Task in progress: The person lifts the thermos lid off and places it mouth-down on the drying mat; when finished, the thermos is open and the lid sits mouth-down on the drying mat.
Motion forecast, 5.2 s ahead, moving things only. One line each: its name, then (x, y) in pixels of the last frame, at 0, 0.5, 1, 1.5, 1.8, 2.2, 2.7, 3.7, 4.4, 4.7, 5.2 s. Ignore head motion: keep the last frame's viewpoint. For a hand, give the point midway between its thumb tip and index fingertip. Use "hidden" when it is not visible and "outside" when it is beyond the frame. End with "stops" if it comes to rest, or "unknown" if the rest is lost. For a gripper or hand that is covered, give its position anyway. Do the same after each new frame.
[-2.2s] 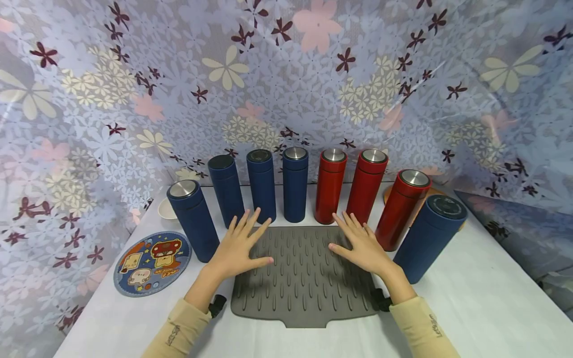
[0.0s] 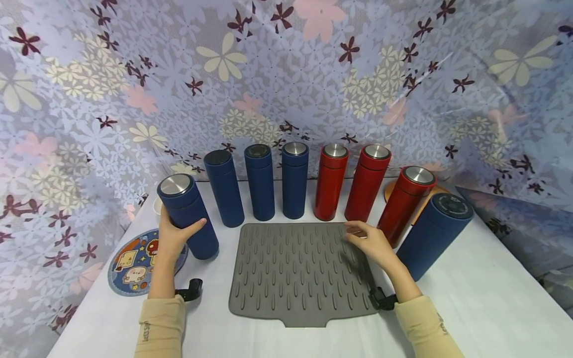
blue thermos body: (193, 224) (235, 218) (244, 226) (250, 232) (253, 235) (256, 234) stops
blue thermos lid with steel top: (177, 190) (255, 206) (295, 217) (306, 229) (310, 231) (312, 231) (319, 228) stops
left hand: (198, 205) (249, 215) (279, 219) (290, 228) (294, 231) (295, 231) (283, 230) stops
right hand: (352, 229) (349, 223) (335, 209) (319, 212) (313, 218) (316, 218) (323, 214) (319, 218) (318, 221) (317, 223) (322, 214)

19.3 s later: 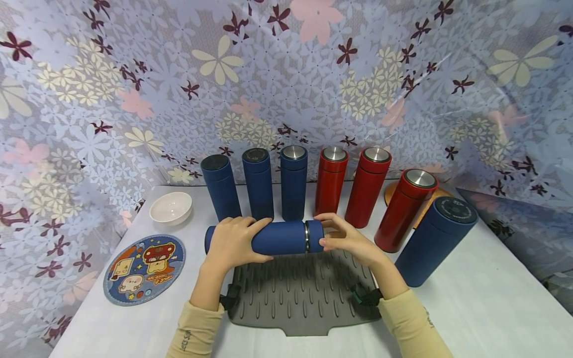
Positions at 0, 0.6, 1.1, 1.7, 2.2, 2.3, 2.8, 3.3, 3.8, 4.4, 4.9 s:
blue thermos body: (255, 239) (256, 239) (256, 239) (257, 240) (256, 239) (257, 239) (254, 232) (224, 212) (199, 215) (200, 223) (200, 226)
blue thermos lid with steel top: (316, 236) (317, 237) (317, 236) (317, 238) (318, 236) (319, 235) (326, 227) stops
left hand: (279, 238) (278, 238) (278, 237) (279, 238) (278, 237) (279, 237) (272, 231) (234, 211) (209, 209) (208, 213) (207, 215)
right hand: (324, 226) (325, 227) (323, 231) (325, 226) (324, 225) (325, 224) (333, 219) stops

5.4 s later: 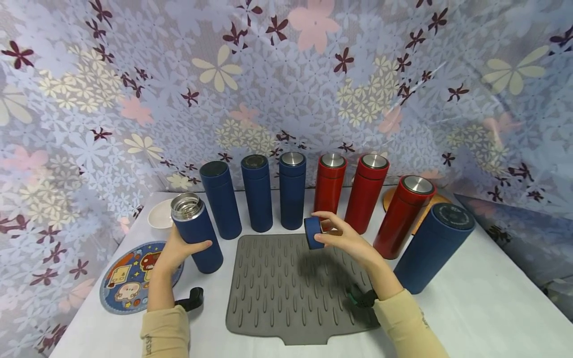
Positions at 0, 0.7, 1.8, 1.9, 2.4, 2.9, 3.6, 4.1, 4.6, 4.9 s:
blue thermos lid with steel top: (314, 233) (270, 233) (250, 246) stops
left hand: (207, 223) (207, 224) (206, 224) (206, 224) (207, 225) (207, 225) (205, 224) (202, 220) (187, 210) (187, 204)
right hand: (320, 223) (274, 230) (257, 245) (256, 245) (256, 241) (269, 225) (313, 215) (333, 216) (337, 216) (339, 216)

